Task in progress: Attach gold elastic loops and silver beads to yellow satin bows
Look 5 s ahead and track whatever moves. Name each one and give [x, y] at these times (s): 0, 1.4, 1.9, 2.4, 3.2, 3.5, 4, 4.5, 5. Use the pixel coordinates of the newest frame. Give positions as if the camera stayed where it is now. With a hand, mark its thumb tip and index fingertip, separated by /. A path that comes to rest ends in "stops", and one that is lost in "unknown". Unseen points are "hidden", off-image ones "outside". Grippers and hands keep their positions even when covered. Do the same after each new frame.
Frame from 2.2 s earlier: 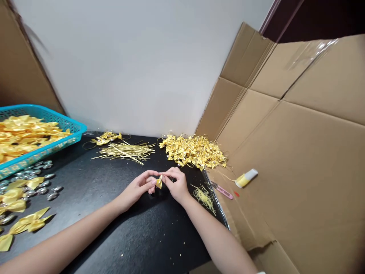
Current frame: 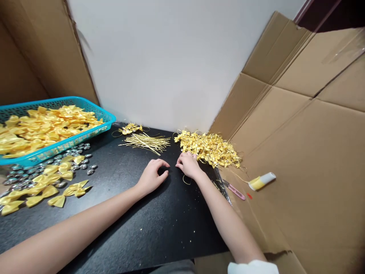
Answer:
pink thread snips: [235, 191] [237, 190] [236, 204] [242, 202] stops
yellow satin bow: hidden hidden hidden hidden hidden hidden hidden [107, 180] [154, 173]
gold elastic thread: [185, 180] [193, 180] [196, 181] [195, 181] [181, 193] [175, 199] [190, 188] stops
left hand: [168, 171]/[169, 169] [223, 189]/[219, 199] [231, 193]/[225, 202] [230, 193]/[225, 201] [196, 210]/[192, 222] [182, 244]/[181, 253] [104, 186]/[105, 177] [114, 186]/[113, 193] [156, 177]/[154, 175]
right hand: [172, 164]/[178, 168] [242, 197]/[235, 193] [240, 206]/[232, 208] [247, 205]/[238, 203] [184, 175]/[185, 179] [189, 161]/[190, 164] [202, 165]/[195, 173] [160, 183]/[153, 191] [168, 180]/[166, 193]

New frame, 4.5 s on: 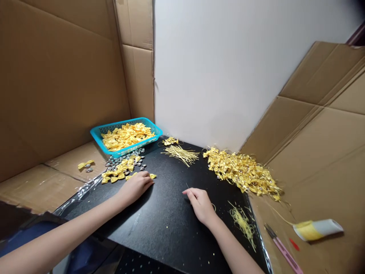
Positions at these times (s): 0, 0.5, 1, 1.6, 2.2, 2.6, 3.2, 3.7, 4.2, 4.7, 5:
yellow satin bow: [152, 176] [184, 180] [191, 186] [190, 185] [192, 183] [193, 184] [192, 183] [192, 188] [193, 184] [193, 183] [193, 187]
gold elastic thread: [214, 206] [215, 206] [215, 204] [215, 204] [202, 197] [202, 198] [201, 196] [202, 196] [202, 197] [206, 199] [209, 200]
thin metal needle: [188, 186] [193, 186] [193, 190] [192, 189] [201, 185] [208, 181] [208, 181] [211, 180] [209, 182] hidden hidden
left hand: [155, 182]/[153, 188] [185, 183]/[184, 181] [190, 189]/[193, 183] [189, 188]/[194, 180] [193, 188]/[194, 180] [193, 184]/[194, 181] [194, 186]/[193, 185] [193, 186]/[189, 191] [191, 187]/[191, 184] [192, 187]/[190, 184] [193, 190]/[194, 184]
right hand: [188, 189]/[181, 196] [194, 189]/[191, 201] [193, 192]/[195, 207] [193, 194]/[195, 207] [202, 186]/[192, 182] [205, 185]/[196, 183] [206, 184]/[198, 183] [209, 185]/[199, 186] [208, 186]/[205, 201] [199, 190]/[196, 202] [197, 193]/[195, 204]

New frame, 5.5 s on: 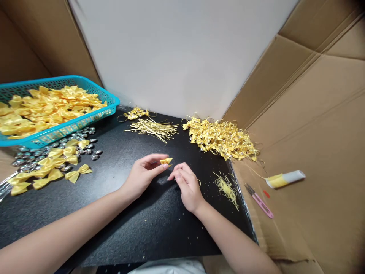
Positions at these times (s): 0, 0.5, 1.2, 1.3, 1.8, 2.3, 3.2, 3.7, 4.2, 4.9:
yellow satin bow: [167, 161] [171, 166] [173, 168] [171, 167] [172, 172] [171, 171] [171, 173] [171, 173] [170, 171] [170, 170]
gold elastic thread: [199, 182] [192, 181] [181, 180] [185, 181] hidden hidden hidden hidden hidden hidden
thin metal needle: hidden [188, 163] [192, 159] [192, 159] [174, 176] [174, 177] [174, 177] [175, 176] [174, 174] [173, 173]
left hand: [169, 166]/[168, 158] [169, 172]/[170, 170] [173, 173]/[172, 163] [169, 168]/[171, 162] [170, 174]/[175, 168] [170, 173]/[175, 168] [171, 174]/[175, 169] [172, 175]/[178, 169] [170, 174]/[174, 165] [169, 173]/[174, 164]
right hand: [178, 172]/[168, 183] [186, 169]/[177, 177] [190, 163]/[180, 166] [189, 165]/[183, 177] [176, 180]/[181, 194] [176, 180]/[182, 194] [175, 181]/[181, 196] [176, 180]/[182, 194] [176, 176]/[174, 182] [178, 174]/[173, 179]

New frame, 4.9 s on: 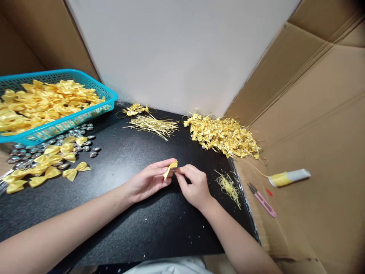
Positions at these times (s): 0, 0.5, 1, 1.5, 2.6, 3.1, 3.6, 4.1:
yellow satin bow: [171, 168] [171, 168] [170, 170] [169, 170] [169, 170] [172, 173] [174, 173] [175, 176]
left hand: [170, 172]/[174, 162] [169, 172]/[174, 162] [170, 173]/[174, 164] [170, 173]/[173, 163] [170, 173]/[173, 163] [172, 176]/[176, 167] [175, 174]/[178, 166] [176, 179]/[180, 171]
right hand: [178, 172]/[173, 177] [179, 172]/[174, 177] [180, 173]/[175, 179] [179, 173]/[174, 179] [179, 173]/[175, 181] [177, 174]/[174, 182] [178, 171]/[175, 170] [185, 168]/[182, 172]

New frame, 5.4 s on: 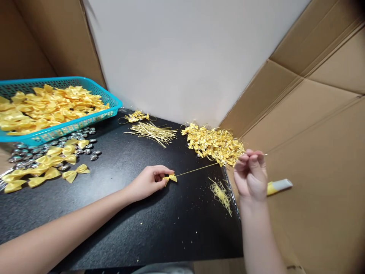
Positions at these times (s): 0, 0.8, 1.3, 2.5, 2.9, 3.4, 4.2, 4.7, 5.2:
yellow satin bow: [171, 178] [165, 168] [165, 168] [165, 168] [165, 168] [165, 168] [164, 169] [172, 175] [172, 175]
gold elastic thread: [205, 167] [181, 182] [176, 184] [175, 175] [173, 182] [173, 176] [177, 183] [176, 189] [175, 189]
thin metal needle: [263, 155] [189, 172] [178, 174] [171, 181] hidden hidden [178, 176] [175, 179] [175, 180]
left hand: [169, 181]/[176, 176] [126, 158]/[126, 157] [113, 158]/[108, 161] [170, 184]/[170, 181] [169, 179]/[169, 183] [164, 171]/[164, 175] [163, 171]/[159, 172] [175, 179]/[170, 180] [173, 179]/[168, 181]
right hand: [253, 155]/[258, 155] [196, 170]/[195, 167] [179, 174]/[177, 175] [171, 183]/[169, 188] [165, 187]/[166, 179] [167, 189]/[167, 183] [181, 176]/[181, 187] [177, 181]/[178, 191] [177, 182]/[180, 193]

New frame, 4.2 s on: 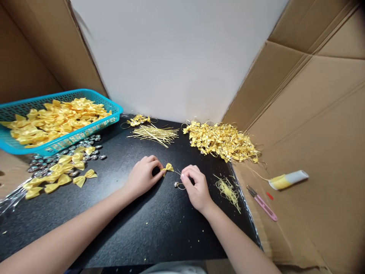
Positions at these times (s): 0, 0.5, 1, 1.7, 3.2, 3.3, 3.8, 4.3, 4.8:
yellow satin bow: [168, 168] [175, 174] [175, 174] [174, 175] [177, 178] [176, 176] [177, 179] [174, 176] [174, 175]
gold elastic thread: [179, 181] [178, 187] [177, 187] hidden hidden hidden hidden [182, 164] [189, 157]
thin metal needle: [180, 174] [177, 178] [177, 178] [175, 178] hidden hidden [174, 172] [193, 143] hidden
left hand: [166, 171]/[163, 172] [176, 178]/[172, 179] [175, 178]/[171, 180] [171, 177]/[170, 181] [173, 181]/[172, 185] [172, 179]/[171, 183] [171, 181]/[172, 185] [171, 178]/[170, 181] [173, 177]/[168, 179]
right hand: [182, 175]/[184, 186] [179, 179]/[181, 190] [179, 181]/[182, 192] [178, 182]/[182, 192] [178, 182]/[177, 190] [178, 180]/[177, 187] [172, 180]/[175, 176] [194, 141]/[193, 145] [224, 107]/[226, 111]

